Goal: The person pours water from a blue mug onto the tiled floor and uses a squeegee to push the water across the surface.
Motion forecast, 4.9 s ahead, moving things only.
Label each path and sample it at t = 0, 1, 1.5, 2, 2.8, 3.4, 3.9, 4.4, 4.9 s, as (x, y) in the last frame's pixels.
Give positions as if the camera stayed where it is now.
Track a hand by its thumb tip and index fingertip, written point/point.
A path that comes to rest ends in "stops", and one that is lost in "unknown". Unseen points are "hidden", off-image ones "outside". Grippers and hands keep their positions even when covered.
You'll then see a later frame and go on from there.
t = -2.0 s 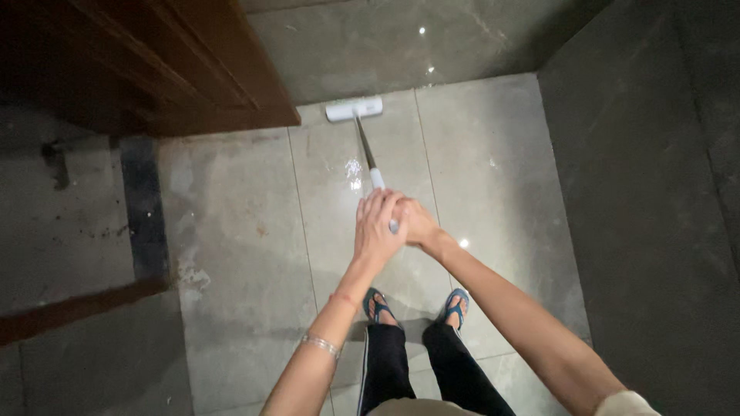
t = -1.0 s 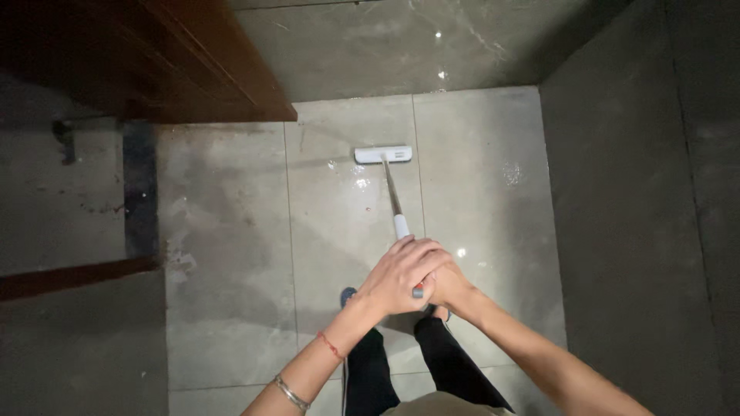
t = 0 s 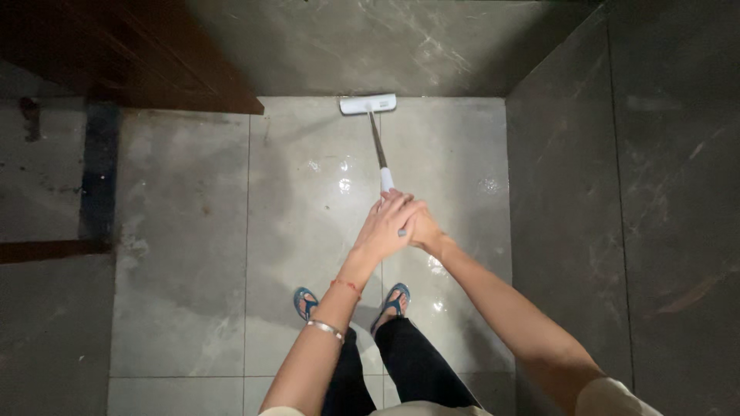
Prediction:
white long-handled floor squeegee brush: (380, 155) (391, 214) (391, 200) (383, 217) (395, 241) (398, 241) (398, 221) (387, 233) (393, 260)
left hand: (413, 218)/(421, 201) (428, 279)/(428, 264) (422, 255)/(418, 250) (415, 273)/(410, 268) (434, 304)/(428, 297) (435, 310)/(432, 298) (421, 289)/(417, 279) (397, 299)/(401, 289) (405, 339)/(405, 315)
right hand: (385, 227)/(380, 201) (409, 288)/(407, 266) (403, 266)/(405, 253) (391, 282)/(398, 265) (409, 303)/(413, 290) (411, 306)/(416, 297) (397, 289)/(396, 269) (375, 300)/(374, 278) (377, 331)/(375, 308)

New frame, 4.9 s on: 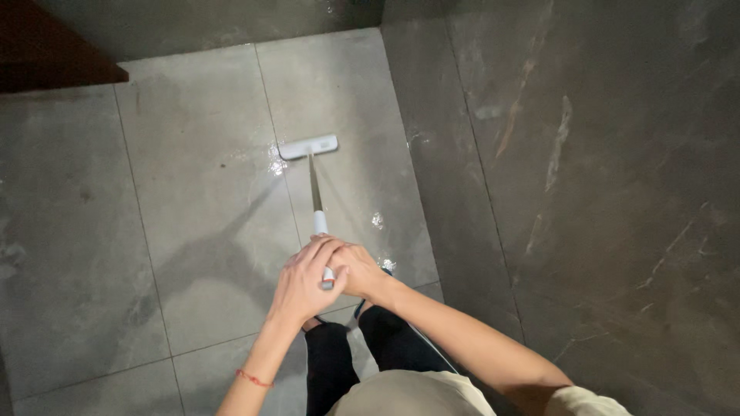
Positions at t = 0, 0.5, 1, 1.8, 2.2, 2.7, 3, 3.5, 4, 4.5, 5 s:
white long-handled floor squeegee brush: (317, 198) (331, 192) (344, 140) (348, 191) (340, 170) (327, 157) (326, 175) (320, 150) (321, 107) (315, 66) (318, 62)
left hand: (342, 267)/(337, 244) (368, 255)/(356, 229) (378, 204)/(371, 184) (391, 253)/(384, 230) (387, 234)/(378, 215) (364, 225)/(358, 205) (365, 237)/(360, 216) (355, 210)/(353, 185) (360, 163)/(357, 141) (339, 115)/(341, 96) (351, 109)/(349, 93)
right hand: (319, 274)/(313, 253) (344, 269)/(341, 251) (354, 215)/(349, 195) (373, 258)/(372, 240) (368, 242)/(364, 222) (347, 235)/(344, 213) (354, 244)/(353, 230) (350, 223)/(354, 211) (352, 185)/(350, 175) (331, 139)/(333, 135) (344, 140)/(345, 133)

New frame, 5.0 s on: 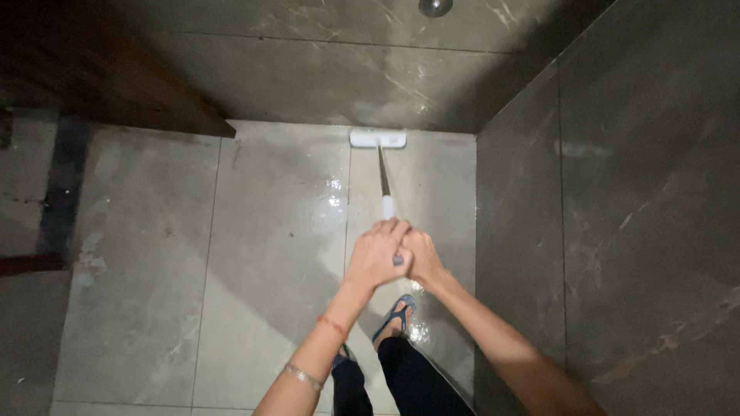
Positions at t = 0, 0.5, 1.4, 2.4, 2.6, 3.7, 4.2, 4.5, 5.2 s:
white long-handled floor squeegee brush: (385, 185) (388, 181) (390, 189) (388, 216) (385, 198) (395, 263) (391, 240) (394, 263) (390, 248)
left hand: (403, 248)/(406, 231) (404, 242)/(407, 225) (417, 256)/(416, 235) (417, 285)/(416, 266) (411, 265)/(409, 248) (429, 349)/(425, 309) (423, 330)/(407, 292) (428, 355)/(416, 313) (414, 339)/(405, 301)
right hand: (389, 253)/(392, 245) (389, 246)/(391, 237) (400, 256)/(402, 246) (398, 287)/(400, 274) (387, 267)/(387, 252) (411, 336)/(414, 324) (397, 310)/(401, 296) (399, 337)/(403, 323) (388, 324)/(388, 308)

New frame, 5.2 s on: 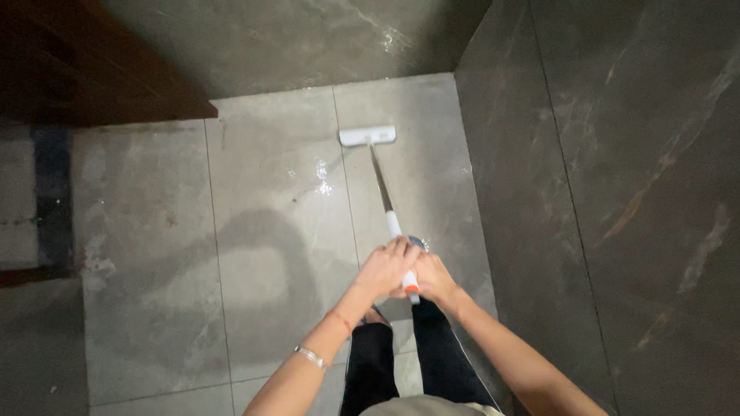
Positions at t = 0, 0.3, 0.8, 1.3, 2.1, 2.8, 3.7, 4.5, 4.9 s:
white long-handled floor squeegee brush: (387, 202) (389, 205) (380, 186) (377, 188) (372, 193) (383, 220) (379, 223) (376, 225) (397, 236)
left hand: (429, 282)/(413, 247) (440, 275)/(417, 241) (421, 256)/(399, 222) (420, 265)/(397, 228) (409, 270)/(393, 232) (423, 306)/(400, 262) (417, 304)/(394, 268) (410, 308)/(390, 264) (443, 317)/(418, 274)
right hand: (401, 276)/(398, 262) (410, 270)/(410, 253) (387, 255)/(391, 236) (387, 253)/(384, 235) (385, 263)/(381, 245) (393, 297)/(390, 272) (388, 297)/(381, 276) (381, 296)/(378, 280) (409, 308)/(411, 291)

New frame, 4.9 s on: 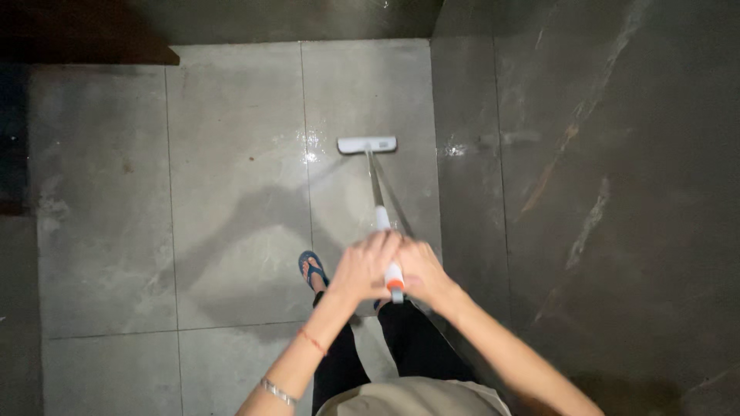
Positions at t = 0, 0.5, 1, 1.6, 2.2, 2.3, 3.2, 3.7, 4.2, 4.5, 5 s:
white long-handled floor squeegee brush: (378, 200) (388, 167) (400, 164) (421, 158) (433, 155) (436, 138) (440, 137) (436, 128) (437, 115) (419, 156) (397, 127)
left hand: (417, 283)/(396, 239) (421, 237)/(409, 199) (433, 237)/(414, 197) (460, 229)/(441, 188) (474, 227)/(454, 189) (478, 210)/(459, 172) (497, 195)/(468, 169) (483, 198)/(461, 168) (483, 176)/(457, 151) (472, 225)/(442, 192) (433, 197)/(408, 162)
right hand: (384, 273)/(387, 257) (398, 225)/(403, 213) (400, 226)/(400, 207) (421, 226)/(424, 208) (441, 225)/(437, 201) (439, 203)/(437, 185) (457, 195)/(458, 187) (447, 187)/(445, 175) (444, 169)/(440, 160) (429, 212)/(426, 202) (401, 192)/(399, 179)

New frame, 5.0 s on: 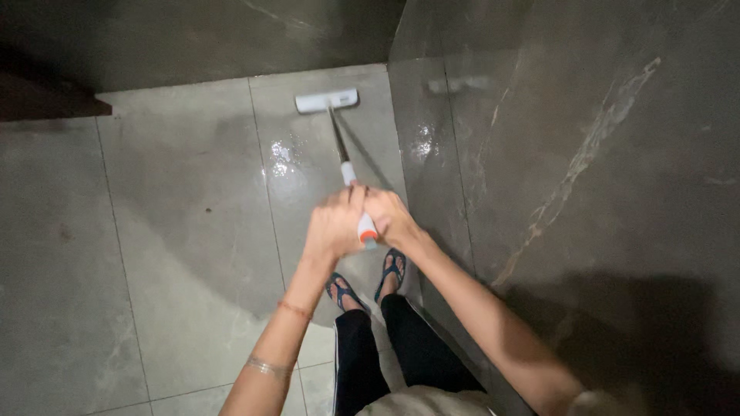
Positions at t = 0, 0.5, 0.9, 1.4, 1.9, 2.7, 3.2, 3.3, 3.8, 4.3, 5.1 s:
white long-handled floor squeegee brush: (343, 155) (311, 145) (322, 187) (331, 197) (327, 176) (353, 214) (347, 192) (356, 219) (340, 187) (322, 172) (321, 230)
left hand: (387, 222)/(359, 189) (356, 213)/(328, 180) (369, 259)/(341, 221) (380, 269)/(347, 231) (367, 255)/(339, 213) (407, 290)/(378, 253) (387, 273)/(372, 235) (408, 298)/(383, 259) (375, 268)/(362, 225) (363, 245)/(337, 216) (363, 306)/(336, 270)
right hand: (357, 219)/(355, 205) (320, 207)/(314, 189) (342, 257)/(334, 241) (345, 267)/(337, 245) (336, 254)/(333, 235) (371, 277)/(362, 256) (364, 266)/(358, 242) (376, 286)/(368, 263) (352, 272)/(350, 251) (332, 253)/(326, 227) (336, 313)/(326, 280)

